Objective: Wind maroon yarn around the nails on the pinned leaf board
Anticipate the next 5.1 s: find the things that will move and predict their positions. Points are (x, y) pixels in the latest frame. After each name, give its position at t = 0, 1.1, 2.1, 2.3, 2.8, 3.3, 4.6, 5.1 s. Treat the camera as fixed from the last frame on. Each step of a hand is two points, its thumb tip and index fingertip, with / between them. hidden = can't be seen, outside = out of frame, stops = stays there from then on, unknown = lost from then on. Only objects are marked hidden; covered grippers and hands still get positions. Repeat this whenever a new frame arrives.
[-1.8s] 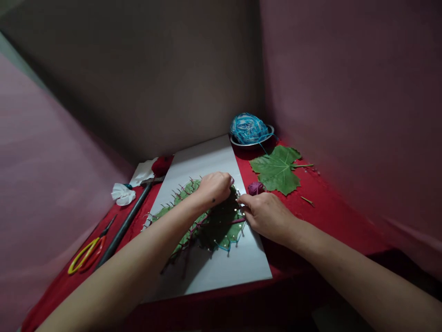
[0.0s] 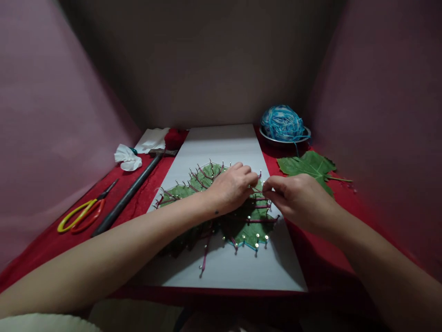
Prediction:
maroon yarn strand: (260, 189) (246, 177) (252, 187) (252, 188) (257, 190) (252, 191) (245, 193) (250, 194)
left hand: (254, 188)/(253, 189) (241, 186)/(245, 192) (240, 186)/(244, 190) (242, 188)/(246, 189) (251, 195)/(251, 198) (248, 196)/(248, 198) (235, 186)/(240, 190) (239, 199)/(248, 196)
right hand: (266, 191)/(267, 197) (250, 176)/(244, 177) (270, 192)/(265, 203) (271, 192)/(266, 203) (273, 192)/(262, 201) (264, 190)/(253, 194) (261, 198)/(258, 206) (262, 200)/(256, 208)

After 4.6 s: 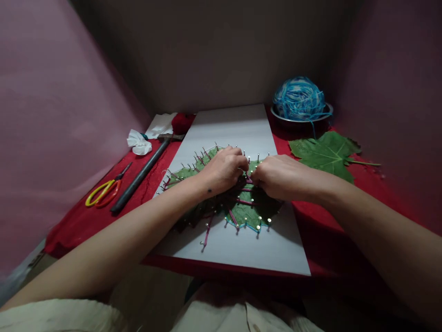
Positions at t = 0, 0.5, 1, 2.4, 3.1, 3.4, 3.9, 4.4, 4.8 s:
maroon yarn strand: (249, 176) (254, 177) (252, 178) (246, 176) (246, 174) (250, 179) (248, 180) (248, 180) (250, 186)
left hand: (239, 169)/(244, 174) (242, 182)/(252, 180) (227, 170)/(237, 167) (240, 179)/(241, 183) (238, 179)/(240, 183) (241, 179)/(241, 180) (238, 179)/(241, 182) (233, 184)/(244, 182) (237, 190)/(249, 192)
right hand: (266, 181)/(263, 189) (266, 183)/(260, 191) (267, 184)/(260, 192) (257, 175)/(248, 180) (258, 176)/(248, 179) (264, 181)/(254, 188) (267, 184)/(261, 194) (263, 184)/(256, 191) (259, 190)/(250, 195)

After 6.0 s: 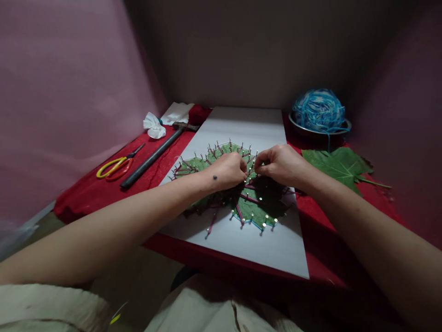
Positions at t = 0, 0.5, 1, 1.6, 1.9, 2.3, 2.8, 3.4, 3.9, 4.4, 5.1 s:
maroon yarn strand: (252, 172) (255, 168) (251, 165) (247, 168) (252, 170) (250, 174) (252, 173) (255, 170) (253, 170) (254, 166) (254, 159)
left hand: (244, 178)/(246, 181) (243, 173)/(244, 177) (242, 173)/(244, 175) (243, 172)/(242, 162) (242, 172)/(251, 169) (235, 178)/(249, 180) (245, 179)/(249, 183) (249, 170)/(246, 174) stops
right hand: (260, 171)/(255, 173) (261, 168)/(255, 170) (258, 165)/(254, 167) (251, 169)/(250, 174) (263, 173)/(252, 179) (264, 178)/(255, 183) (266, 175)/(252, 180) (266, 175)/(251, 179) (266, 173)/(252, 178) (266, 174)/(253, 177) (261, 157)/(256, 158)

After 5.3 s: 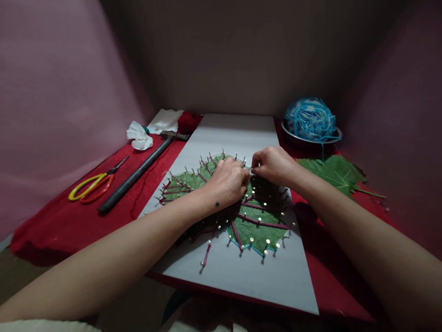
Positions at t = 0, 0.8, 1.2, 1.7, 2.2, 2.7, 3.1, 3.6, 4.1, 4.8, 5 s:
maroon yarn strand: (251, 172) (249, 177) (250, 179) (253, 183) (253, 182) (252, 179) (249, 178) (249, 178) (251, 185) (247, 175) (245, 177)
left hand: (243, 184)/(242, 189) (243, 184)/(245, 180) (238, 180)/(248, 179) (243, 187)/(248, 191) (237, 184)/(252, 185) (237, 182)/(254, 183) (234, 182)/(247, 185) (234, 183)/(247, 187) (237, 184)/(247, 187) (231, 192)/(238, 198) (230, 192)/(237, 197)
right hand: (256, 169)/(253, 171) (257, 181)/(256, 188) (258, 185)/(255, 192) (259, 188)/(254, 195) (261, 185)/(255, 186) (255, 182)/(252, 185) (253, 181)/(249, 181) (253, 181)/(252, 181) (254, 186)/(254, 189) (251, 177)/(251, 178) (251, 179)/(252, 182)

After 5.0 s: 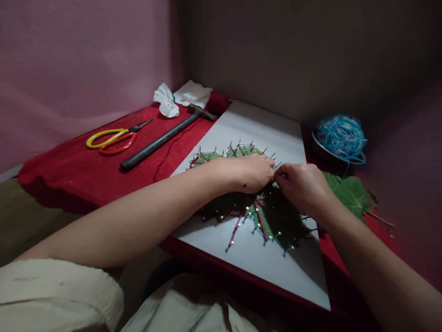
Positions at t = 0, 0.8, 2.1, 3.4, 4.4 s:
maroon yarn strand: (275, 172) (274, 187) (274, 186) hidden (358, 190)
left hand: (259, 182)/(261, 189) (256, 176)/(271, 186) (266, 177)/(267, 181) (259, 181)/(271, 190) (257, 181)/(272, 190)
right hand: (280, 176)/(276, 179) (282, 193)/(272, 195) (285, 194)/(276, 199) unknown

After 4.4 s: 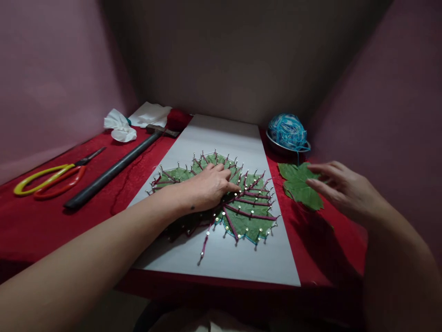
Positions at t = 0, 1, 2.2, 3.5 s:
maroon yarn strand: (304, 174) (264, 176) (256, 181) (246, 200)
left hand: (223, 187)/(240, 192) (222, 188)/(239, 194) (223, 188)/(241, 193) (215, 163)/(221, 164)
right hand: (306, 182)/(305, 172) (276, 181)/(262, 180) (260, 183)/(260, 188) (252, 204)/(244, 211)

